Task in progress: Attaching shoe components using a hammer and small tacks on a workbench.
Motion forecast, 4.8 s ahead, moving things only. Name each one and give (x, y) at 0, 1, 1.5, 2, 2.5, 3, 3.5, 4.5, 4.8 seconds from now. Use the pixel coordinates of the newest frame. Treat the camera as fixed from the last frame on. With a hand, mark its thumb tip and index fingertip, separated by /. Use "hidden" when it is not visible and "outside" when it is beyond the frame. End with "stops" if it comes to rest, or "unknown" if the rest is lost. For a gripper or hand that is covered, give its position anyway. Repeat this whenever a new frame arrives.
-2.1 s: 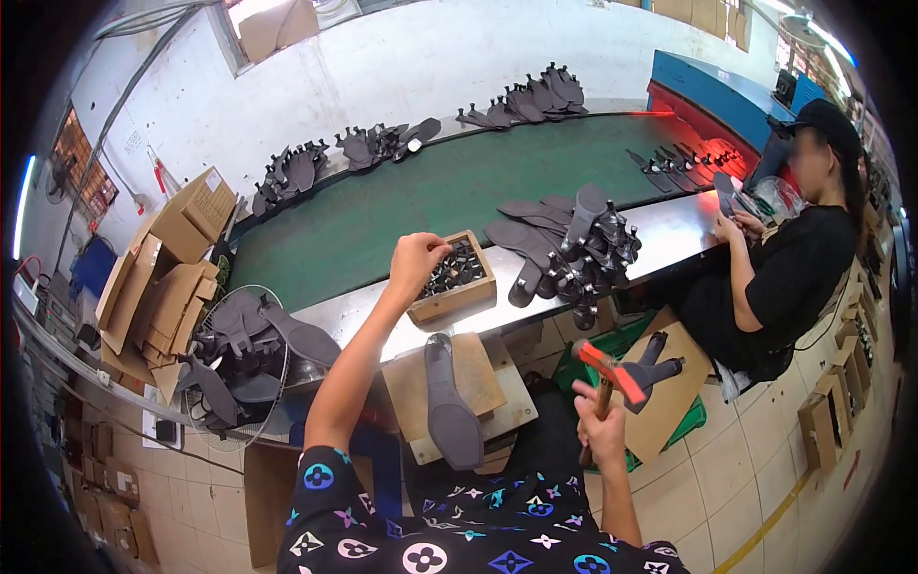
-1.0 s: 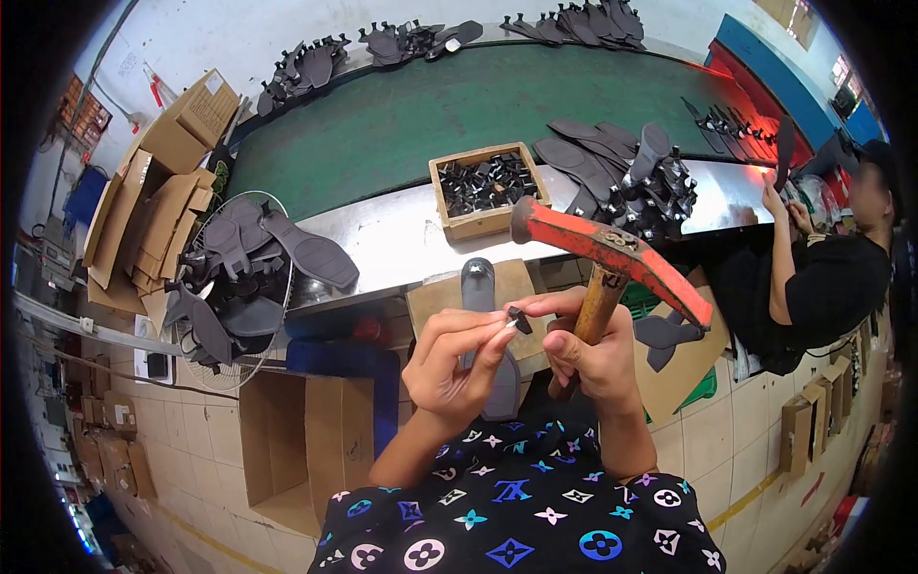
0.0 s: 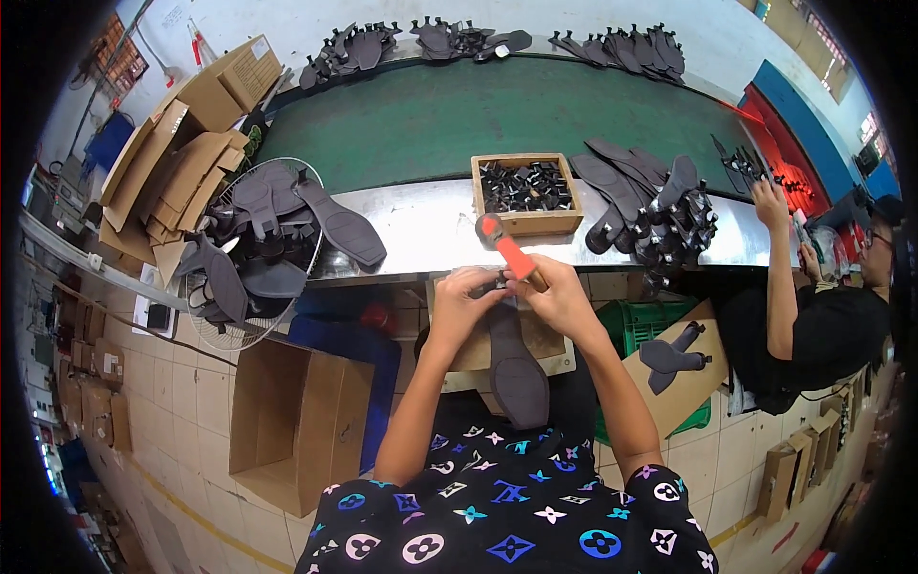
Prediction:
red-headed hammer with wooden handle: (519, 264) (597, 327) (568, 309) (520, 337) (528, 342) (528, 342) (528, 342) (528, 342) (564, 364)
dark gray heeled shoe sole: (514, 359) (519, 355) (519, 358) (518, 444) (500, 501) (533, 463) (490, 354) (291, 210) (291, 210)
dark gray heeled shoe sole: hidden hidden hidden hidden hidden hidden hidden (476, 255) (504, 324)
small black heel tip with pin: (501, 283) (507, 282) (507, 282) (530, 377) (557, 460) (576, 356) (582, 296) hidden hidden
left hand: (502, 292)/(497, 274) (508, 310)/(474, 240) (505, 306)/(500, 281) (533, 403)/(545, 415) (542, 484)/(557, 487) (549, 427)/(560, 408) (486, 341)/(496, 315) (465, 293)/(436, 250) (482, 319)/(442, 261)
right hand: (515, 285)/(512, 270) (561, 341)/(566, 306) (559, 327)/(562, 290) (537, 368)/(523, 336) (571, 477)/(551, 451) (561, 410)/(544, 389) (595, 306)/(593, 289) (534, 332)/(518, 306) (573, 382)/(585, 365)

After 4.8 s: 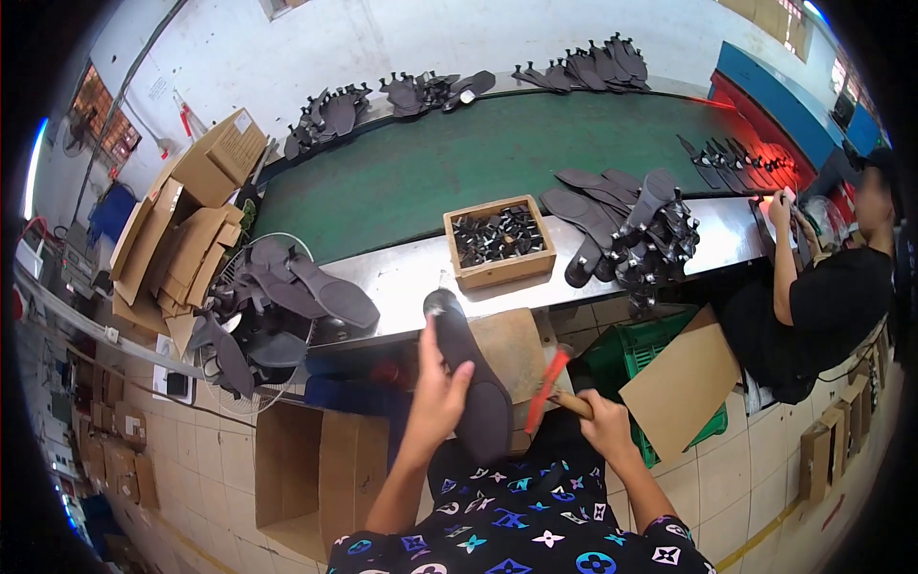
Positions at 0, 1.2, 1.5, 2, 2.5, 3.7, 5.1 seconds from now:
red-headed hammer with wooden handle: (562, 397) (600, 393) (603, 386) (619, 337) (604, 348) (479, 322) (539, 336)
dark gray heeled shoe sole: (470, 376) (483, 393) (483, 393) (483, 393) (483, 393) (499, 403) (496, 409)
small black heel tip with pin: hidden hidden hidden hidden (534, 371) hidden (484, 346)
left hand: (467, 369)/(423, 321) (487, 233)/(477, 227) (485, 228)/(475, 225) (515, 313)/(519, 302) (509, 373)/(497, 352) (484, 336)/(474, 323) (488, 363)/(485, 348)
right hand: (573, 414)/(582, 396) (580, 402)/(583, 412) (579, 400)/(582, 412) (578, 366)/(571, 340) (539, 382)/(547, 370) (495, 336)/(492, 319) (534, 363)/(536, 322)

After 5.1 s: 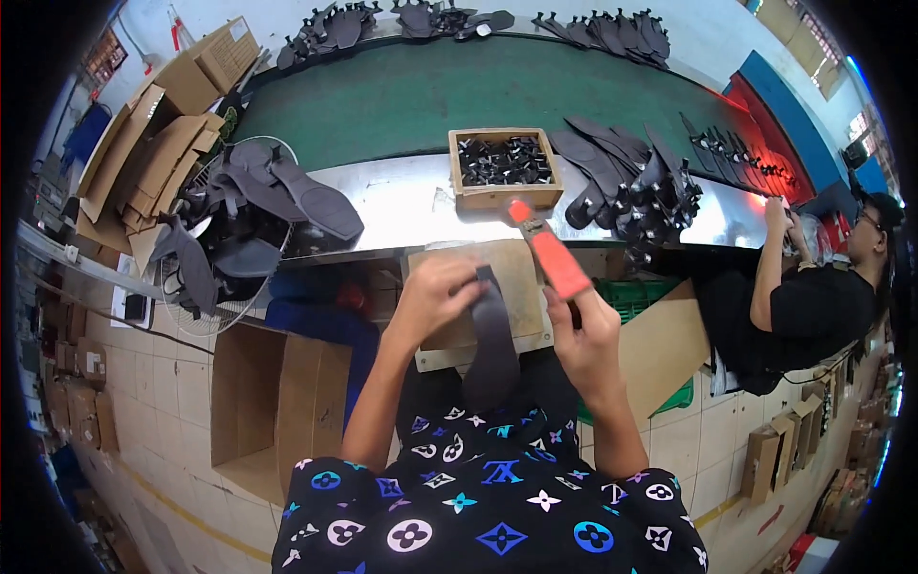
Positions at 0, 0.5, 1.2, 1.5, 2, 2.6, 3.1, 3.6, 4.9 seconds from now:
red-headed hammer with wooden handle: (554, 265) (509, 301) (509, 301) (509, 301) (509, 301) (509, 301) (573, 336) (604, 363) (523, 211)
dark gray heeled shoe sole: (491, 342) (516, 455) (554, 375) (421, 296) (211, 196) stops
dark gray heeled shoe sole: hidden hidden hidden hidden (651, 200) (377, 209) (461, 313) (450, 306) (481, 330)
small black heel tip with pin: (483, 271) (546, 395) hidden hidden hidden hidden hidden hidden hidden
left hand: (486, 290)/(483, 274) (540, 418)/(556, 416) (535, 380)/(549, 354) (396, 268)/(405, 258) (189, 207)/(176, 202) (465, 234)/(429, 169) (468, 269)/(444, 229) (483, 162)/(481, 161) (489, 260)/(481, 245)
right hand: (546, 293)/(556, 249) (558, 406)/(539, 373) (608, 312)/(596, 288) (589, 279)/(591, 241) (656, 211)/(663, 202) (533, 197)/(488, 173) (566, 358)/(582, 362) (589, 371)/(582, 391) (503, 245)/(502, 235)

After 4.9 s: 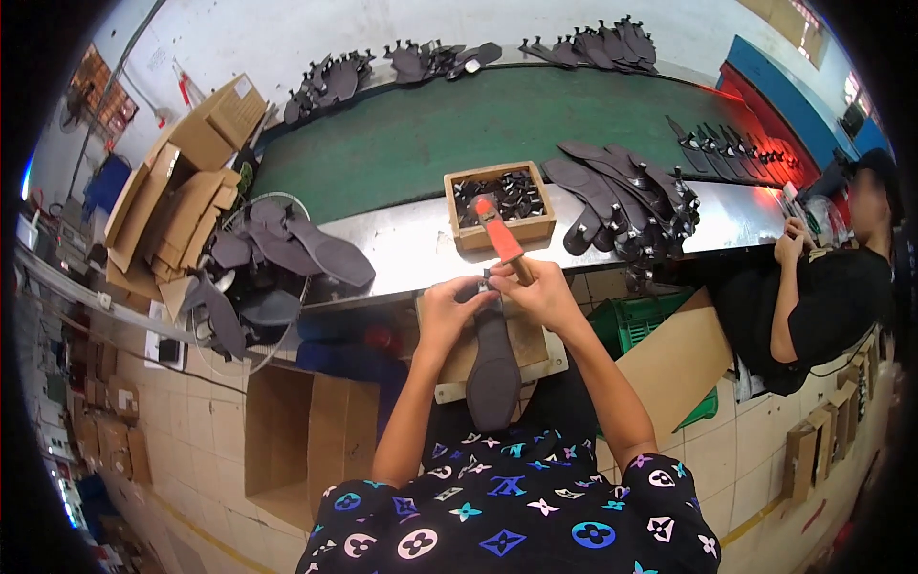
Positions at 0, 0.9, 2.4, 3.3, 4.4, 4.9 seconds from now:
red-headed hammer with wooden handle: (509, 247) (501, 259) (469, 320) (504, 332) stops
dark gray heeled shoe sole: (492, 362) (498, 362) (513, 467) (541, 463) (665, 355) (665, 355)
dark gray heeled shoe sole: hidden hidden hidden hidden (682, 189) (472, 102)
small black heel tip with pin: (485, 283) (490, 285) (518, 398) (554, 394) hidden hidden
left hand: (488, 295)/(480, 282) (489, 297)/(485, 279) (519, 424)/(525, 433) (549, 405)/(549, 407) (552, 294)/(546, 258) unknown
right hand: (495, 281)/(495, 271) (514, 294)/(513, 274) (512, 351)/(501, 329) (553, 395)/(532, 379) (695, 191)/(711, 179) (473, 96)/(493, 82)

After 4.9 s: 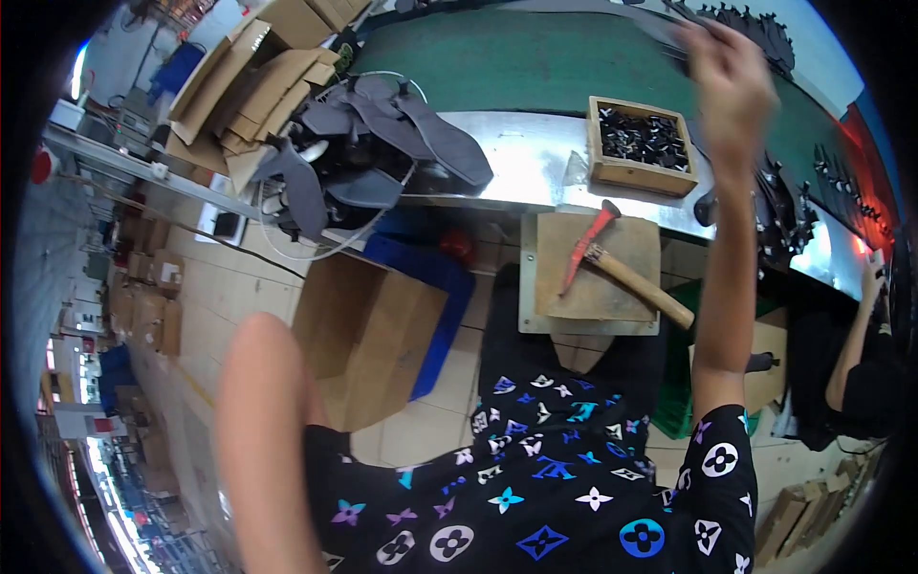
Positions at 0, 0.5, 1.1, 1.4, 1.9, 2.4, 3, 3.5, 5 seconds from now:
red-headed hammer with wooden handle: (614, 268) (614, 268) (614, 268) (614, 268) (614, 268) (614, 268) (614, 268) (678, 351) (696, 239)
dark gray heeled shoe sole: (663, 32) (534, 64) (392, 136) stops
dark gray heeled shoe sole: hidden hidden (795, 198) (735, 143) (277, 118) (336, 113) (302, 129) stops
dark gray heeled shoe sole: hidden hidden hidden hidden hidden (781, 173) (665, 205) (591, 296) (616, 299)
right hand: (675, 26)/(691, 22) (536, 166)/(540, 138) (805, 182)/(815, 188) (755, 202)/(772, 177) (785, 274)/(779, 261) (775, 177)/(784, 170) (705, 242)/(692, 185) (667, 374)/(671, 383) (663, 270)/(663, 255)

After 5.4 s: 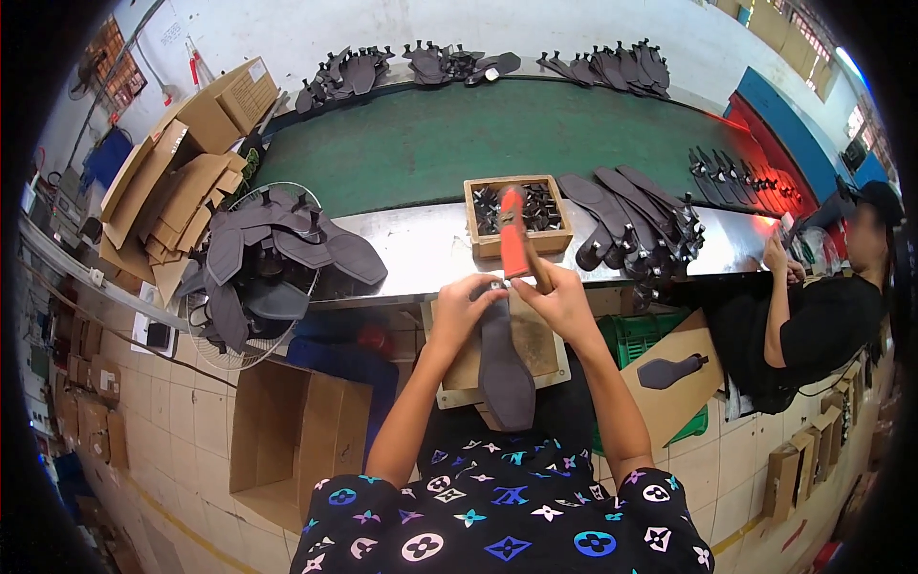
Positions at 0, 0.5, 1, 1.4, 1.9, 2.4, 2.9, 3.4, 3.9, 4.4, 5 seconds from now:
red-headed hammer with wooden handle: (522, 247) (488, 288) (538, 301) (533, 296) (637, 327) (537, 298) (510, 343) stops
dark gray heeled shoe sole: (503, 362) (511, 371) (511, 362) (511, 367) (509, 365) (515, 432) (510, 484) (505, 518) (517, 513) (522, 534) (536, 486)
small black heel tip with pin: (501, 284) (500, 286) (500, 287) (501, 295) (498, 293) (523, 373) (545, 429) (565, 480) (574, 466) (587, 496) (564, 429)
left hand: (503, 294)/(494, 279) (499, 302)/(488, 285) (496, 301)/(500, 288) (498, 308)/(491, 273) (499, 321)/(480, 263) (516, 394)/(526, 377) (538, 448)/(556, 468) (544, 503)/(552, 509) (557, 487)/(562, 497) (560, 518)/(568, 520) (556, 453)/(558, 441)
right hand: (516, 284)/(517, 271) (515, 304)/(506, 285) (546, 344)/(546, 317) (550, 346)/(554, 317) (564, 361)/(566, 323) (554, 337)/(557, 309) (555, 432)/(531, 418) (563, 493)/(550, 462) (578, 479)/(561, 453) (590, 504)/(578, 479) (563, 436)/(532, 417)

